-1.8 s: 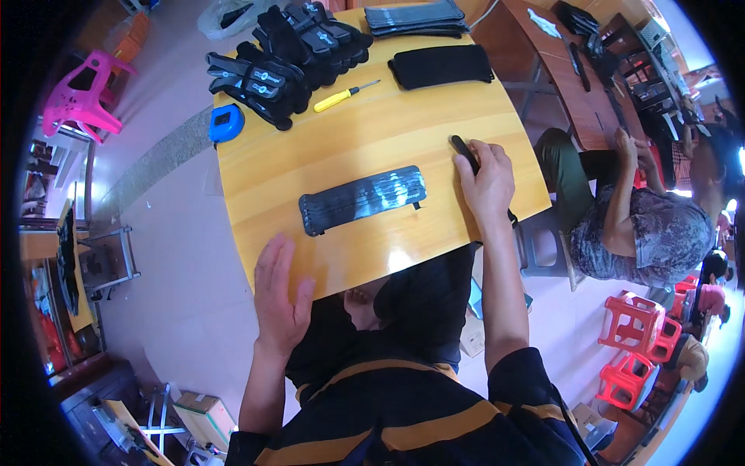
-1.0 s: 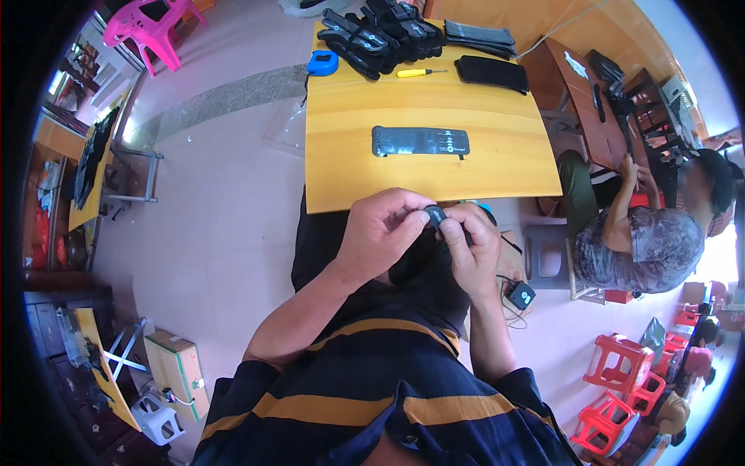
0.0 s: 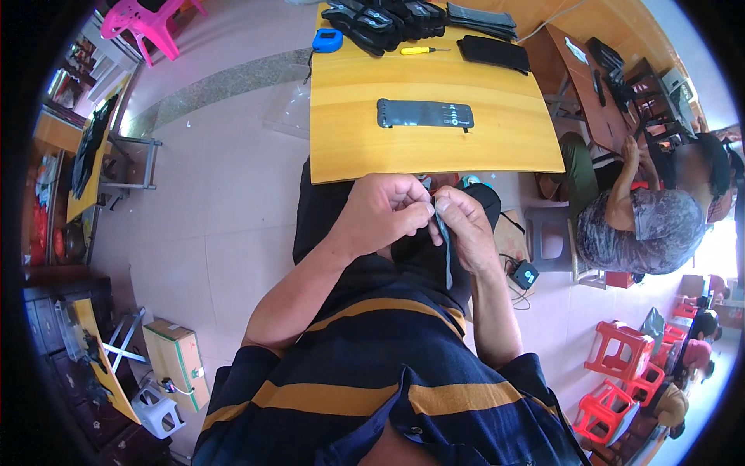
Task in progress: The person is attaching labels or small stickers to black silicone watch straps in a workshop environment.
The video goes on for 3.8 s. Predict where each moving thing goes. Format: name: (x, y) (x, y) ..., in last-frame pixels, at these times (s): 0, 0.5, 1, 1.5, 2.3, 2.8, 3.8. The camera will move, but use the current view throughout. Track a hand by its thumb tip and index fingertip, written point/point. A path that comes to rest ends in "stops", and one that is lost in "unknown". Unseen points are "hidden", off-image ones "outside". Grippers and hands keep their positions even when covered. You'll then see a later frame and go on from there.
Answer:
grey strap with white printed logo: (445, 236) (426, 224) (419, 227) (409, 215) (410, 210) (403, 211) (402, 206)
plain black strap: (446, 236) (426, 224) (419, 227) (409, 215) (410, 210) (403, 211) (402, 206)
left hand: (425, 211)/(427, 213) (417, 222)/(416, 222) (409, 226)/(406, 228) (403, 217)/(400, 220) (403, 214)/(400, 215) (397, 214)/(394, 203) (393, 202)/(399, 196)
right hand: (442, 195)/(433, 218) (428, 208)/(432, 226) (421, 211)/(424, 227) (420, 201)/(428, 199) (416, 210)/(413, 211) (411, 213)/(409, 206) (411, 208)/(410, 199)

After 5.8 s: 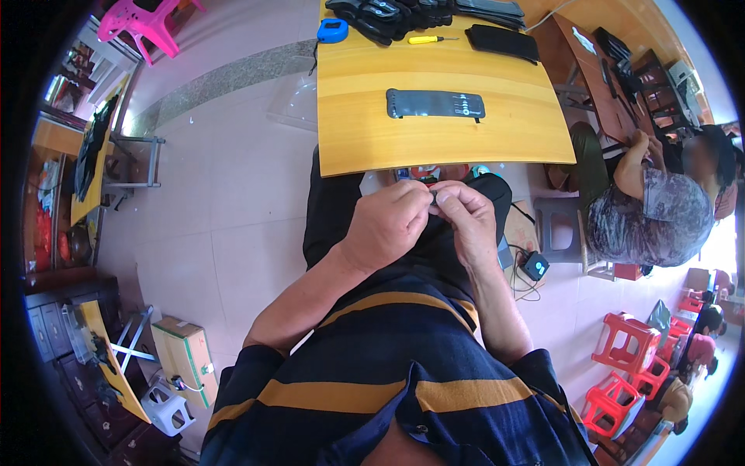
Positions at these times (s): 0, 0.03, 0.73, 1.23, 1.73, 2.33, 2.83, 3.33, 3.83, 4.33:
grey strap with white printed logo: (433, 199) (433, 199) (421, 201) (426, 199) (405, 182) (406, 187) (423, 179) (419, 180) (421, 189) (423, 191)
plain black strap: (433, 199) (433, 199) (423, 201) (426, 199) (405, 182) (406, 187) (423, 179) (419, 180) (422, 189) (423, 191)
left hand: (421, 204)/(427, 199) (421, 204)/(427, 199) (415, 205)/(416, 203) (416, 204)/(418, 201) (393, 200)/(395, 190) (387, 184)/(391, 174) (419, 191)/(416, 185) (411, 189)/(411, 190) (405, 190)/(407, 193) (412, 192)/(414, 191)
right hand: (440, 195)/(432, 198) (440, 195)/(432, 198) (426, 204)/(424, 204) (430, 204)/(429, 201) (405, 196)/(408, 192) (412, 194)/(421, 185) (428, 195)/(433, 194) (426, 202)/(427, 194) (424, 198)/(423, 184) (420, 201)/(421, 185)

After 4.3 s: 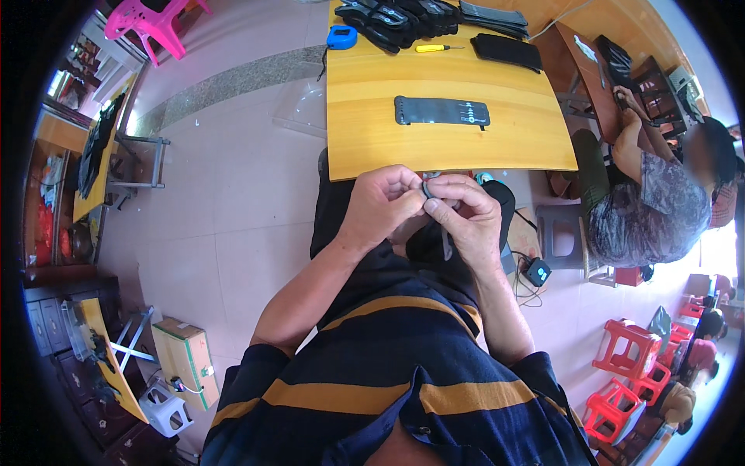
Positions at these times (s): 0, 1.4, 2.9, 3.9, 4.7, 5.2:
grey strap with white printed logo: (431, 196) (419, 196) (413, 203) (412, 201) (407, 200) (403, 197)
plain black strap: (431, 196) (419, 196) (413, 203) (412, 201) (407, 200) (403, 197)
left hand: (421, 196)/(422, 195) (410, 203)/(408, 205) (408, 206)/(404, 208) (405, 203)/(405, 205) (402, 204)/(401, 206) (396, 203)/(395, 205)
right hand: (428, 205)/(429, 190) (426, 201)/(424, 196) (418, 199)/(414, 202) (422, 206)/(420, 200) (413, 208)/(417, 201) (409, 202)/(414, 197)

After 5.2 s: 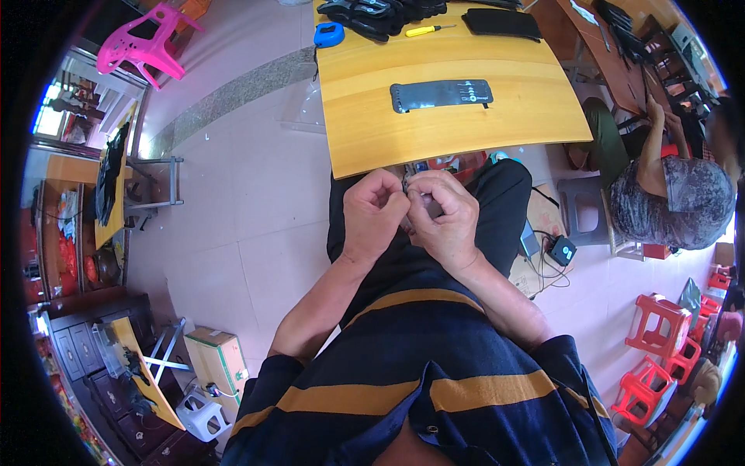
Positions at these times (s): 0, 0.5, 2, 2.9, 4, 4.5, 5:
grey strap with white printed logo: (406, 189) (407, 191) (412, 177) (403, 181) (406, 174) stops
plain black strap: (406, 189) (407, 191) (412, 177) (403, 181) (406, 174) stops
left hand: (401, 195)/(399, 197) (405, 192)/(401, 196) (408, 181)/(415, 165) (400, 187)/(408, 175) (399, 176)/(404, 166) (403, 179)/(411, 161) (397, 173)/(401, 153)
right hand: (413, 193)/(416, 188) (412, 190)/(411, 188) (419, 176)/(415, 182) (409, 184)/(408, 185) (412, 173)/(407, 175) stops

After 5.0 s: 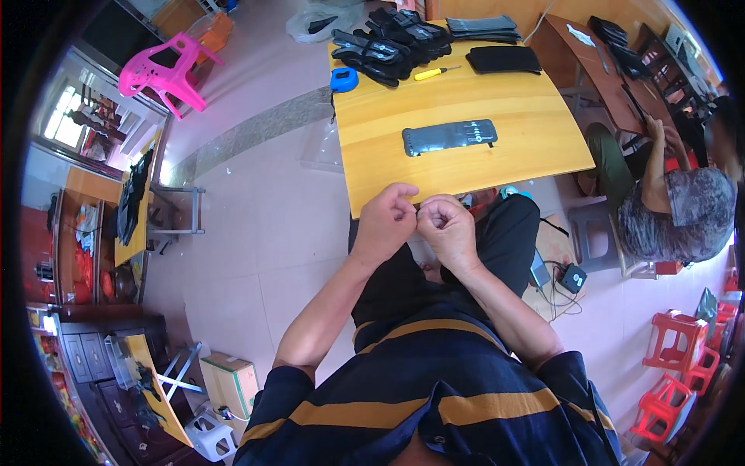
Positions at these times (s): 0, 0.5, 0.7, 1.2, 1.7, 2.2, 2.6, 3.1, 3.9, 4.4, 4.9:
left hand: (411, 213)/(414, 194) (409, 215)/(412, 200) (407, 212)/(412, 198) (405, 209)/(409, 198) (402, 202)/(399, 183) (403, 203)/(398, 187) (413, 208)/(405, 193) (412, 211)/(406, 195) (411, 206)/(406, 195) (414, 210)/(412, 198) (413, 216)/(416, 210)
right hand: (420, 217)/(421, 216) (418, 218)/(420, 216) (416, 216)/(419, 213) (415, 214)/(415, 212) (408, 205)/(414, 205) (408, 210)/(419, 211) (415, 206)/(426, 214) (419, 211)/(427, 214) stops

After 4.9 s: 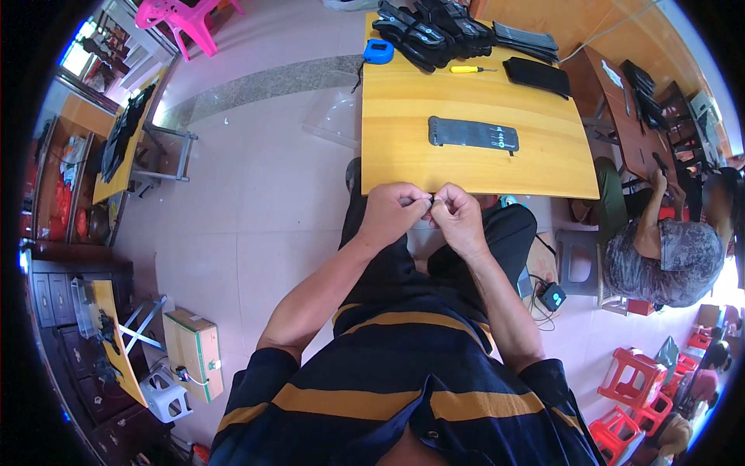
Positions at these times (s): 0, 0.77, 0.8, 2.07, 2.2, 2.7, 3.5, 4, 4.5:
grey strap with white printed logo: (431, 199) (429, 204) (428, 205) (292, 199) (309, 201) (432, 222) (483, 196) (493, 185) (482, 176)
plain black strap: (432, 199) (433, 204) (432, 206) (574, 151) (575, 148) (582, 150) stops
left hand: (425, 204)/(427, 199) (419, 203)/(417, 209) (416, 201)/(415, 208) (249, 187)/(256, 186) (268, 176)/(276, 180) (433, 203)/(428, 206) (436, 213)/(441, 209) (458, 193)/(452, 170) (430, 179)/(436, 185)
right hand: (432, 203)/(434, 209) (433, 205)/(434, 223) (434, 206)/(435, 224) (585, 178)/(584, 187) (588, 178)/(593, 184) (441, 229)/(432, 209) (517, 164)/(510, 157) (529, 160)/(520, 152) (535, 171)/(534, 168)

